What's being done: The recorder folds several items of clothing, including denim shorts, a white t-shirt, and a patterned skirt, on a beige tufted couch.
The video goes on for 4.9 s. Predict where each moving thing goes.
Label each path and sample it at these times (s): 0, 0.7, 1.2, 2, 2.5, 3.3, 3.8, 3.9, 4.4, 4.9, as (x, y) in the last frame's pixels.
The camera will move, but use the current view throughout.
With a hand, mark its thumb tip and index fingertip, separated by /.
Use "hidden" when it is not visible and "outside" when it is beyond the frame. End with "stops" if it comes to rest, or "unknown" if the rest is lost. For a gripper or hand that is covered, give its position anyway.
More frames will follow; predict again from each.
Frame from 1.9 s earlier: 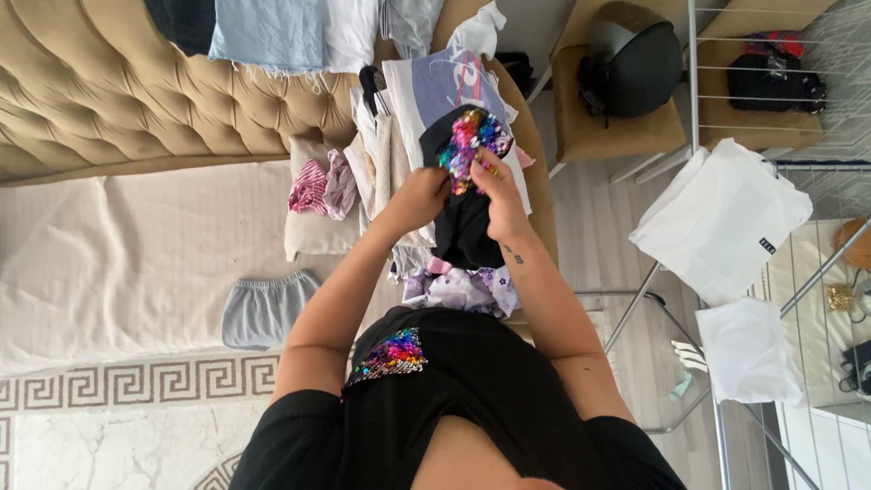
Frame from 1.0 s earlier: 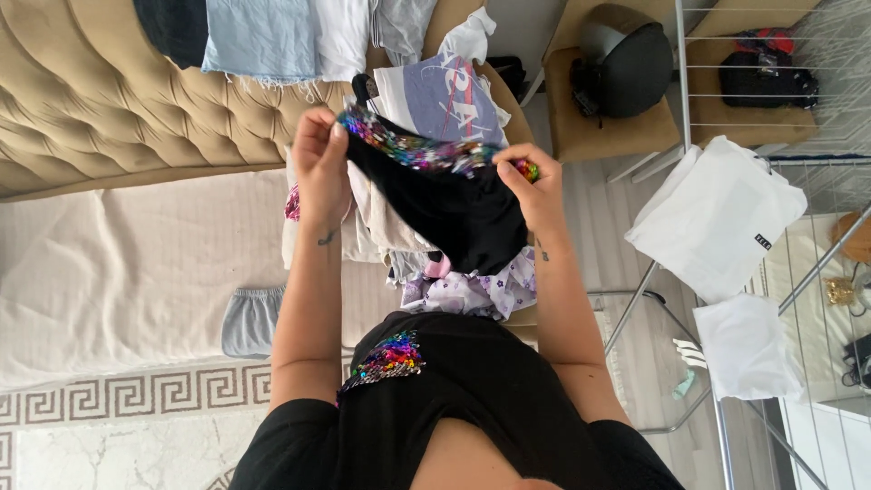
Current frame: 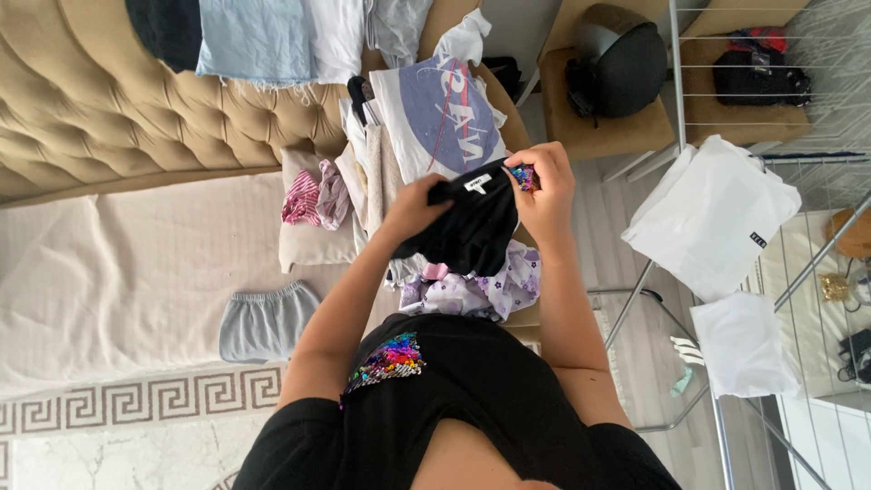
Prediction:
black top with rainbow sequins: (470, 220) (454, 186) (461, 165) (451, 127) (469, 118) (479, 156) (470, 163) (471, 125) (436, 189) (437, 184)
left hand: (451, 209)/(451, 186) (402, 131)/(380, 111) (405, 137)/(382, 105) (324, 58)/(322, 34) (313, 66)/(323, 6) (401, 79)/(428, 92) (412, 68)/(443, 74) (405, 42)/(418, 32) (426, 209)/(429, 219) (408, 162)/(422, 163)
right hand: (507, 166)/(515, 160) (531, 177)/(544, 150) (628, 104)/(619, 83) (660, 67)/(649, 42) (673, 55)/(650, 34) (636, 106)/(621, 100) (565, 60)/(540, 65) (603, 42)/(576, 42) (472, 211)/(452, 208) (486, 150)/(470, 150)

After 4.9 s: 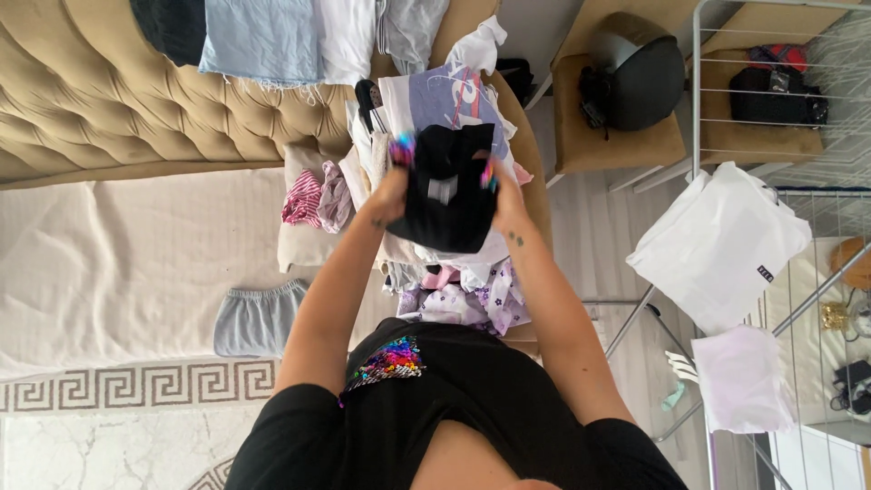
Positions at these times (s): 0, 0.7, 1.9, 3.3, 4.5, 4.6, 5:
black top with rainbow sequins: (445, 191) (441, 168) (453, 257) (587, 330) (596, 282) (593, 281) (561, 284)
white and purple floral ruffled cloth: (463, 304) (463, 304) (463, 304) (463, 304) (476, 313) (473, 314) (437, 310)
left hand: (416, 166)/(430, 168) (417, 202)/(393, 185) (432, 234)/(444, 234) (515, 302)/(517, 277) (489, 307)/(488, 303) (473, 311)/(467, 308) (403, 290)/(405, 270)
right hand: (496, 159)/(480, 159) (462, 214)/(482, 212) (479, 266)/(477, 262) (551, 302)/(541, 288) (532, 292)/(548, 269) (529, 291)/(547, 268) (520, 300)/(543, 270)

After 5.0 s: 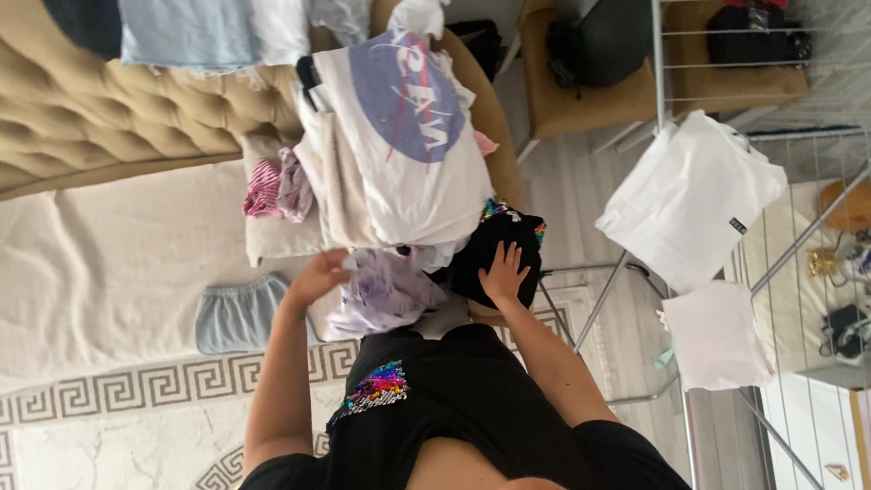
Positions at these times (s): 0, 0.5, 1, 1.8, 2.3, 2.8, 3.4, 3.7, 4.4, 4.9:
black top with rainbow sequins: (494, 253) (391, 356) stops
white and purple floral ruffled cloth: (382, 293) (332, 238) (353, 220) (346, 235) (354, 257) (358, 258) (347, 212) (360, 203) (351, 265) (349, 235)
left hand: (348, 275)/(350, 254) (315, 209)/(313, 177) (266, 202)/(248, 152) (213, 189)/(197, 183) (329, 253)/(318, 195) (309, 193)/(305, 173) (195, 181)/(190, 166) (194, 172)/(186, 142) (363, 256)/(324, 178) (276, 199)/(271, 177)
right hand: (479, 273)/(499, 240) (382, 250)/(376, 216) (444, 193)/(440, 176) (469, 183)/(469, 186) (457, 201)/(468, 221) (403, 257)/(418, 215) (513, 166)/(515, 162) (532, 154)/(539, 151) (387, 204)/(389, 194) (445, 190)/(448, 168)

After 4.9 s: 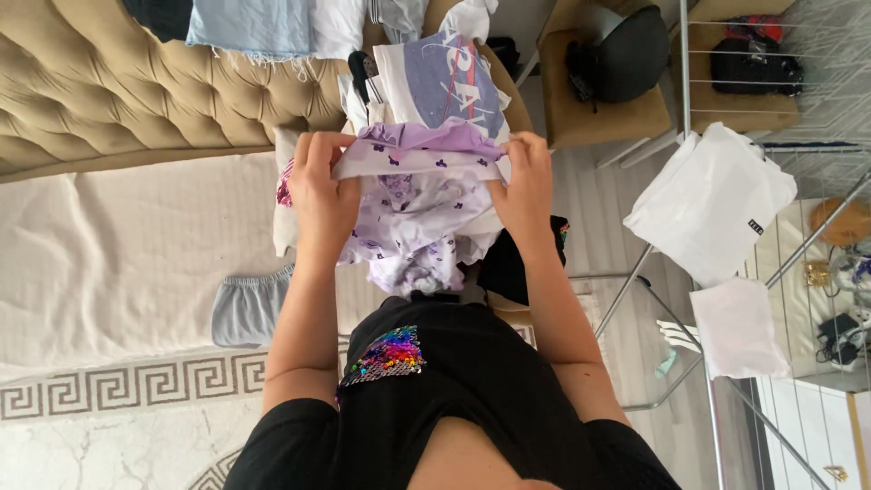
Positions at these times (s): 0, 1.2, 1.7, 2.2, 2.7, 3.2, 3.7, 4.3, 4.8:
white and purple floral ruffled cloth: (419, 197) (373, 173) (375, 152) (440, 165) (427, 154) (462, 135) (451, 119) (466, 137) (409, 182)
left hand: (346, 164)/(347, 142) (165, 173)/(159, 144) (280, 147)/(98, 150) (372, 160)/(381, 121) (348, 76)/(336, 33) (401, 122)/(384, 95) (423, 205)/(407, 209) (360, 141)/(349, 105) (319, 189)/(308, 154)
right hand: (493, 172)/(502, 148) (558, 137)/(548, 133) (640, 93)/(620, 94) (447, 177)/(507, 71) (479, 230)/(464, 191) (506, 115)/(519, 90) (469, 203)/(483, 191) (588, 171)/(581, 143) (441, 227)/(462, 192)

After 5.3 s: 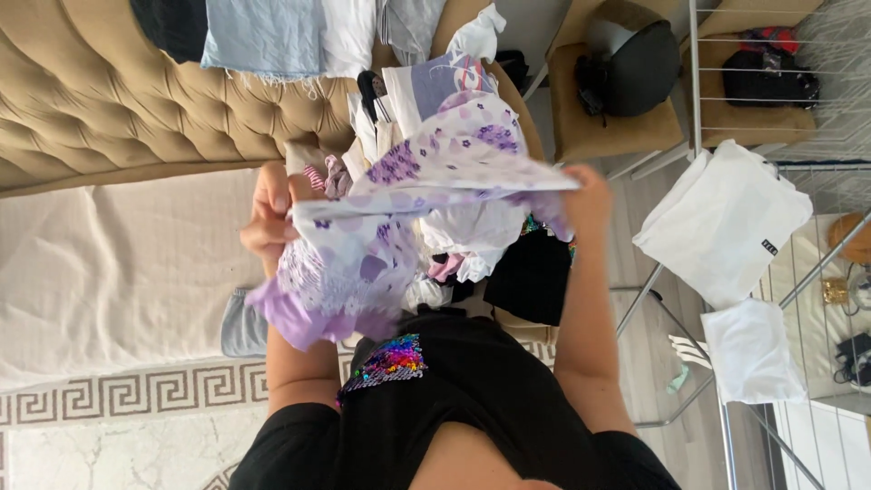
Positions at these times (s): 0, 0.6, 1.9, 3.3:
white and purple floral ruffled cloth: (395, 211) (446, 186) (461, 180) (469, 187)
left hand: (288, 221)/(273, 195) (309, 206)/(307, 207) (403, 171)/(390, 167) (280, 134)/(297, 142)
right hand: (561, 185)/(563, 172) (476, 79)/(477, 42) (511, 233)/(505, 239) (680, 191)/(660, 202)

